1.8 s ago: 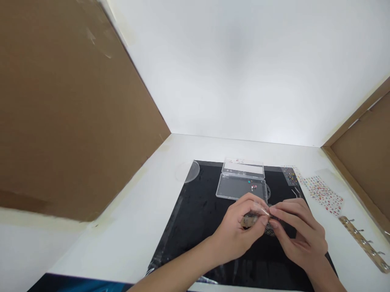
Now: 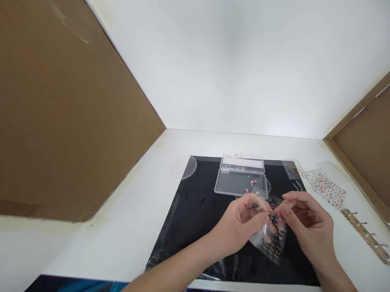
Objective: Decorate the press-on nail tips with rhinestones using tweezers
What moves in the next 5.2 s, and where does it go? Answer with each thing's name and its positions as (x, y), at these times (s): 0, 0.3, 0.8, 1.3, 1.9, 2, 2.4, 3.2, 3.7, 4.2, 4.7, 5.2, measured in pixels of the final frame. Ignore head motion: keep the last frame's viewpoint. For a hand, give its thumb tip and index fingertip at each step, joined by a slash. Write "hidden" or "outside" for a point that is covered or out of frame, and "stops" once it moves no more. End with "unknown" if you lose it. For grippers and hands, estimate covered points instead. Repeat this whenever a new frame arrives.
clear sheet of colorful nail stickers: (269, 227) (268, 221) (259, 215) (260, 213) (270, 215) (270, 216) (272, 224) (274, 229) (270, 243) (266, 229) (268, 222) (272, 227)
left hand: (276, 216)/(266, 216) (276, 214)/(268, 213) (259, 212)/(267, 219) (263, 211)/(267, 221) (266, 218)/(268, 203) (268, 219)/(267, 208) (272, 227)/(269, 222) (273, 228)/(272, 224) (279, 219)/(293, 251) (280, 217)/(285, 233) (279, 217)/(277, 216) (283, 231)/(276, 222)
right hand: (280, 204)/(281, 199) (280, 205)/(277, 205) (272, 211)/(268, 215) (275, 214)/(270, 216) (278, 218)/(279, 213) (279, 219)/(280, 215) (279, 224)/(280, 221) (281, 223)/(278, 217) (291, 222)/(273, 223) (271, 205)/(268, 205) (279, 196)/(276, 196) (280, 191)/(278, 195)

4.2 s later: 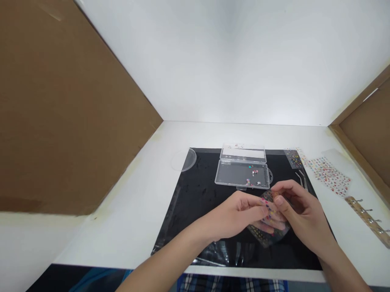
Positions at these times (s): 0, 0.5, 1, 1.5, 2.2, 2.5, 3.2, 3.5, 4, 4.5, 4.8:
clear sheet of colorful nail stickers: (269, 219) (272, 212) (278, 219) (273, 204) (265, 194) (262, 193) (262, 196) (266, 195) (219, 188) (216, 185) (214, 186)
left hand: (284, 208)/(288, 223) (284, 207)/(280, 206) (287, 221)/(279, 212) (283, 202)/(271, 199) (284, 217)/(274, 200) (280, 207)/(270, 205) (263, 196)/(268, 203) (277, 200)/(265, 182) (240, 176)/(233, 188) (236, 172)/(229, 183) (235, 172)/(226, 184)
right hand: (275, 195)/(271, 195) (283, 185)/(279, 185) (284, 181)/(282, 184) (281, 184)/(279, 177) (274, 197)/(272, 195) (275, 197)/(268, 199) (274, 196)/(271, 200) (291, 187)/(284, 190) (290, 191)/(288, 189) (285, 197)/(284, 194) (284, 196)/(282, 194)

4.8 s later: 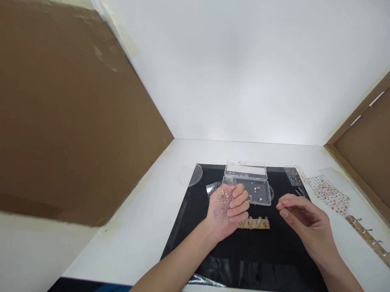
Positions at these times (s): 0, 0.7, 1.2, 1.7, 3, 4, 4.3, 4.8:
clear sheet of colorful nail stickers: (222, 198) (224, 202) (228, 197) (230, 176) (210, 177) stops
left hand: (239, 187)/(230, 198) (241, 186)/(234, 203) (241, 184)/(238, 195) (227, 169)/(223, 163) (263, 200)/(262, 204) (243, 180)/(261, 183) (245, 181)/(260, 182) (241, 180)/(251, 178)
right hand: (281, 209)/(280, 208) (276, 209)/(274, 208) (274, 207)/(273, 207) (276, 209)/(275, 206) (269, 205)/(268, 193) (270, 205)/(268, 209) (268, 205)/(264, 209) (266, 214)/(269, 221)

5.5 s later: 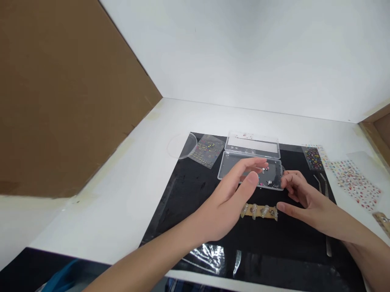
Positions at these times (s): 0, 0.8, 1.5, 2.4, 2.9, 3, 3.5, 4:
left hand: (259, 170)/(268, 164) (267, 185)/(274, 172) (299, 236)/(301, 227) (297, 215)/(292, 221) (286, 199)/(302, 197) (286, 199)/(302, 198) (289, 212)/(301, 202) (282, 211)/(295, 193)
right hand: (276, 199)/(279, 191) (277, 201)/(281, 193) (298, 232)/(287, 198) (299, 197)/(299, 196) (306, 200)/(297, 196) (307, 200)/(298, 193) (302, 195)/(298, 202) (298, 196)/(296, 209)

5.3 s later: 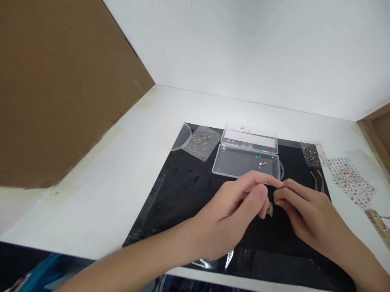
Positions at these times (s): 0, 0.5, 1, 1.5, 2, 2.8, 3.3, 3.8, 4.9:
clear sheet of colorful nail stickers: (202, 143) (202, 143) (202, 143) (202, 143) (202, 143) (211, 138) (208, 138) (234, 157) (293, 216)
left hand: (266, 186)/(283, 189) (267, 189)/(282, 189) (268, 189)/(283, 188) (261, 179)/(273, 184) (259, 175)/(272, 181) (219, 142)/(207, 129) (205, 138)/(203, 132) (226, 124)/(216, 131) (290, 210)/(279, 172)
right hand: (284, 197)/(276, 207) (282, 199)/(273, 205) (279, 197)/(274, 203) (295, 202)/(285, 206) (298, 203)/(287, 214) (304, 182)/(299, 194) (310, 182)/(303, 194) (320, 194)/(304, 188) (296, 215)/(303, 186)

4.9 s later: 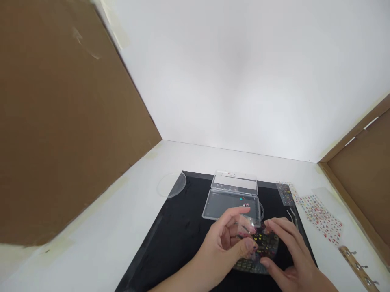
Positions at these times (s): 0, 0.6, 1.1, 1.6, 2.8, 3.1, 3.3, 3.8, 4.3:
clear sheet of colorful nail stickers: (256, 247) (259, 247) (261, 239) (261, 251) (263, 255) (268, 264) (271, 270) (262, 264) (265, 263)
left hand: (255, 243)/(250, 212) (258, 270)/(257, 228) (220, 202)/(228, 195) (262, 265)/(267, 241) (259, 260)/(254, 222) (265, 278)/(265, 242) (267, 288)/(271, 255) outside outside
right hand: (268, 251)/(266, 223) (273, 257)/(269, 235) (277, 243)/(274, 232) (272, 255)/(270, 239) (279, 241)/(275, 233) (280, 254)/(270, 251) (278, 273)/(269, 258) (282, 289)/(266, 284) (267, 267)/(266, 275)

